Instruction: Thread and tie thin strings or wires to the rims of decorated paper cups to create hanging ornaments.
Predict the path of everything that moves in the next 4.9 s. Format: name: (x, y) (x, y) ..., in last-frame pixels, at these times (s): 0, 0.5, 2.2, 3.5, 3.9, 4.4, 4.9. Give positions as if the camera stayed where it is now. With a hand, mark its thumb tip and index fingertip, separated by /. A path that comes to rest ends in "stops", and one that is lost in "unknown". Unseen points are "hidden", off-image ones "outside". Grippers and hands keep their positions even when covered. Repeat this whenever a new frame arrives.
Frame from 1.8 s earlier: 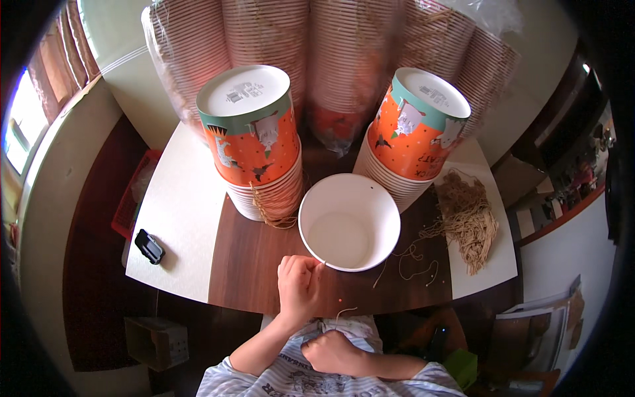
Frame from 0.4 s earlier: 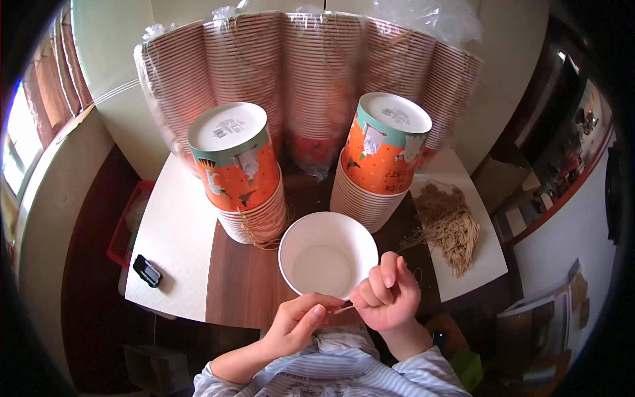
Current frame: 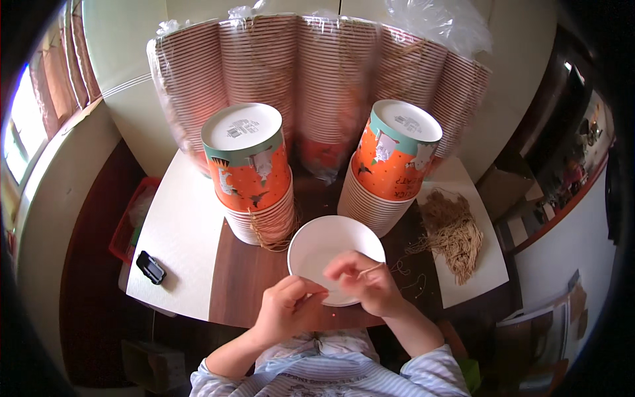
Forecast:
orange and green decorated paper cup: (335, 258) (337, 263) (342, 277) stops
thin tan string: (367, 270) (323, 233) (326, 269) (334, 268) (321, 271) (321, 276) (357, 263)
left hand: (322, 296)/(321, 290) (295, 247)/(293, 242) (264, 298)/(266, 298) (303, 281)/(301, 280) (295, 277)/(295, 278) (295, 288)/(289, 284) (298, 285)/(294, 279)
right hand: (342, 278)/(332, 268) (305, 248)/(304, 243) (327, 288)/(311, 259) (313, 288)/(312, 280) (323, 287)/(325, 285) (302, 317)/(308, 316) (300, 293)/(300, 271)

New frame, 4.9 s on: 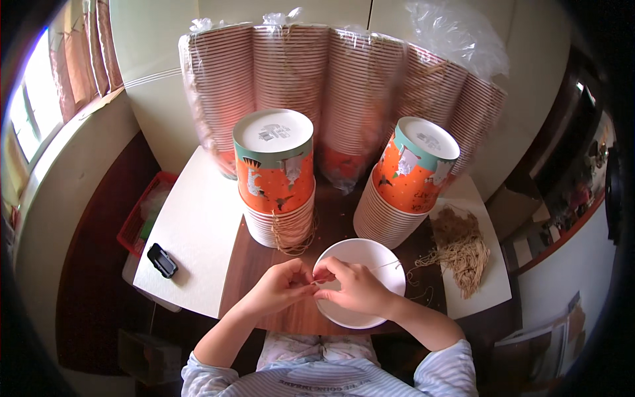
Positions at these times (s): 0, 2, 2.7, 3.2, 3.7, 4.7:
left hand: (314, 287)/(310, 281) (312, 296)/(311, 287) (307, 296)/(306, 278) (308, 290)/(310, 273) (303, 294)/(306, 281) (314, 293)/(312, 288)
right hand: (315, 295)/(318, 273) (322, 289)/(319, 272) (321, 290)/(319, 277) (320, 295)/(317, 288) (321, 289)/(323, 285) (323, 287)/(323, 283)

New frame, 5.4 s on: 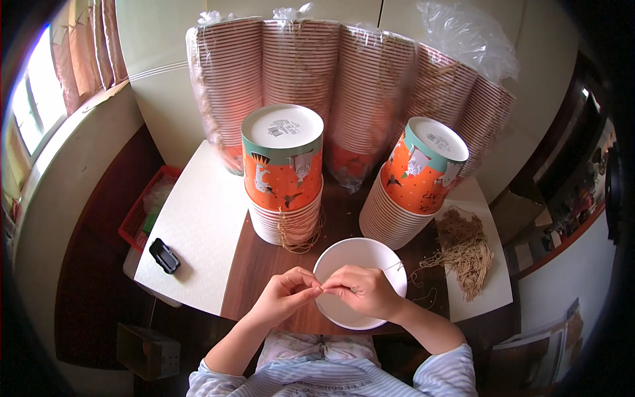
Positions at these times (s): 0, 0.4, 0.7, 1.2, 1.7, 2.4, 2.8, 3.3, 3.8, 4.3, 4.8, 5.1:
orange and green decorated paper cup: (360, 283) (359, 282) (358, 282) (354, 281) (356, 279) (347, 282) (352, 273) (328, 258) (328, 259) (332, 255) (318, 302) (309, 217)
thin tan string: (386, 269) (387, 269) (387, 269) (383, 269) (385, 268) (326, 292) (311, 315) (357, 266) (351, 268) (351, 260) (343, 297) (326, 253)
left hand: (317, 289)/(320, 289) (315, 288)/(316, 288) (319, 290)/(319, 290) (317, 286)/(316, 284) (315, 291)/(315, 282) (299, 291)/(298, 288) (307, 306)/(309, 301) (320, 314)/(324, 309) (313, 305)/(315, 306) (316, 296)/(317, 302) (268, 276)/(269, 251) (220, 170)/(235, 176)
right hand: (328, 291)/(328, 286) (330, 289)/(331, 285) (330, 288)/(330, 284) (330, 285)/(332, 283) (330, 283)/(332, 280) (338, 294)/(344, 284) (321, 335)/(317, 326) (331, 321)/(334, 319) (334, 327)/(335, 331) (330, 321)/(333, 324) (363, 287)/(361, 285) (364, 130)/(352, 145)

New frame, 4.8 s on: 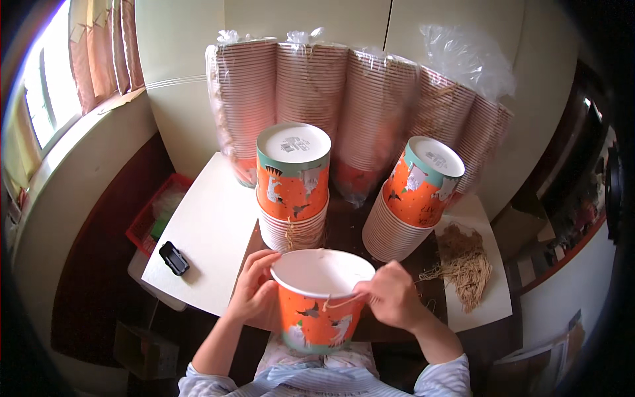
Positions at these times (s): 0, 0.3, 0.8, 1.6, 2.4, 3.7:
orange and green decorated paper cup: (320, 300) (316, 223) (297, 153) (294, 169) stops
thin tan string: (343, 302) (330, 260) (311, 201) (294, 208) stops
left hand: (275, 279)/(277, 257) (236, 180)/(249, 187) (251, 163)/(260, 175) (254, 186)/(260, 197) (275, 301)/(267, 291) (273, 301)/(266, 291)
right hand: (363, 291)/(361, 289) (365, 149)/(355, 162) (335, 151)/(326, 147) (331, 178)/(322, 169) (380, 295)/(380, 289) (393, 297)/(389, 291)

